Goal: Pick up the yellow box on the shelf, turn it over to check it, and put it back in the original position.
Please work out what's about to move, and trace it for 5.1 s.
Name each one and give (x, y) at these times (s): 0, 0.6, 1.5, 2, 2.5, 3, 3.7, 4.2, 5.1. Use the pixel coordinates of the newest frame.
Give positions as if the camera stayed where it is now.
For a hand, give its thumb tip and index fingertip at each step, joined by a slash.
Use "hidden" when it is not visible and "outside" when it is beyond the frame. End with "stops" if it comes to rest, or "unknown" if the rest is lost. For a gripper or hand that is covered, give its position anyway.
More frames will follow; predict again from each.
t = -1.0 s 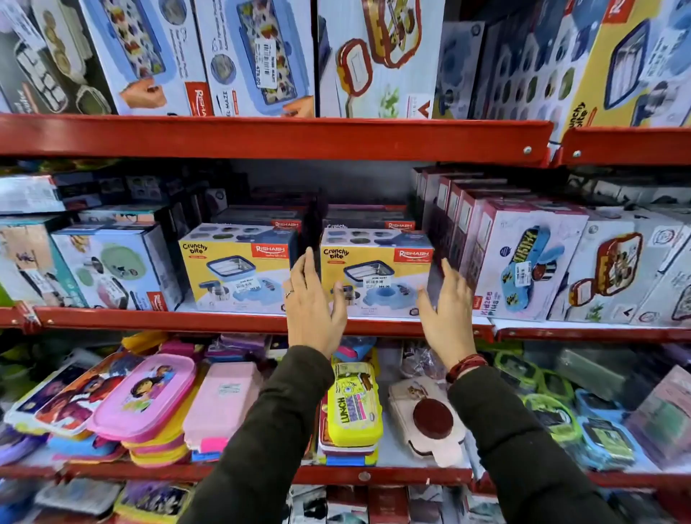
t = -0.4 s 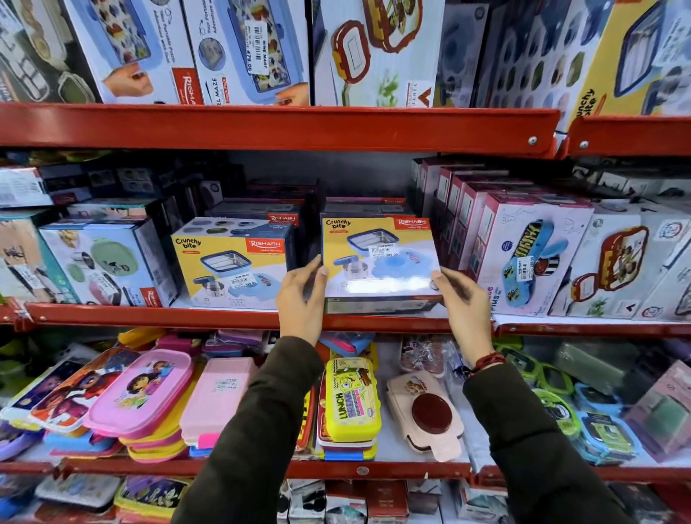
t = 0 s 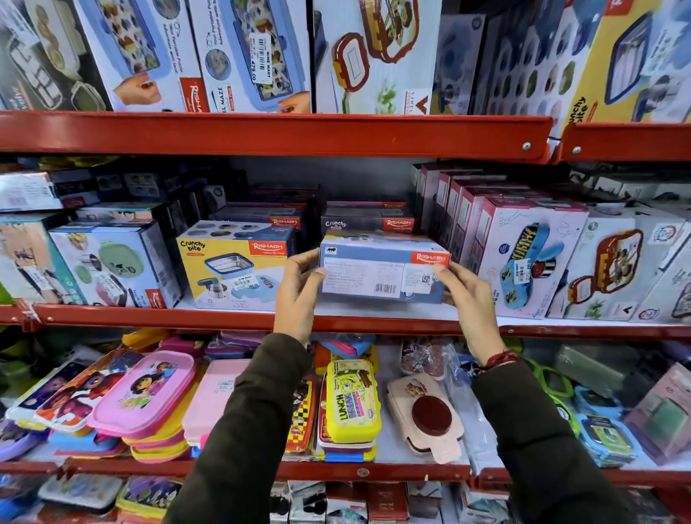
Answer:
yellow and dark Crunchy Bite box: (383, 268) (380, 265) (369, 269) stops
yellow and dark Crunchy Bite box: (234, 266) (234, 266) (234, 266) (234, 266) (235, 265) (216, 236) (224, 246) (230, 262) (234, 265)
left hand: (321, 272)/(320, 256) (317, 275)/(312, 248) (318, 280)/(312, 257) (278, 279)/(267, 265) (187, 264)/(183, 263) (161, 269)/(160, 242) (154, 249)/(164, 225) (175, 262)/(177, 246) (156, 244)/(188, 248)
right hand: (435, 269)/(432, 261) (433, 283)/(440, 257) (413, 289)/(420, 265) (388, 287)/(390, 272) (285, 285)/(292, 270) (263, 271)/(277, 246) (265, 268)/(280, 238) (271, 275)/(279, 252) (274, 253)/(288, 247)

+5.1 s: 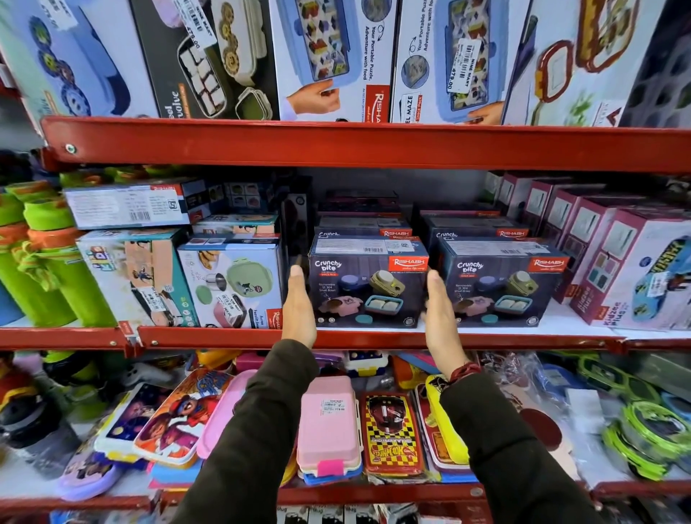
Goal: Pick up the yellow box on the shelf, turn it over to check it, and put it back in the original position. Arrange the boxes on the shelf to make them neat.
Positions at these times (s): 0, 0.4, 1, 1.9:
left hand: (300, 263)/(308, 264) (286, 277)/(309, 267) (290, 299)/(297, 284) (482, 275)/(453, 268)
right hand: (429, 272)/(422, 263) (447, 282)/(426, 270) (463, 297)/(443, 287) (581, 274)/(556, 270)

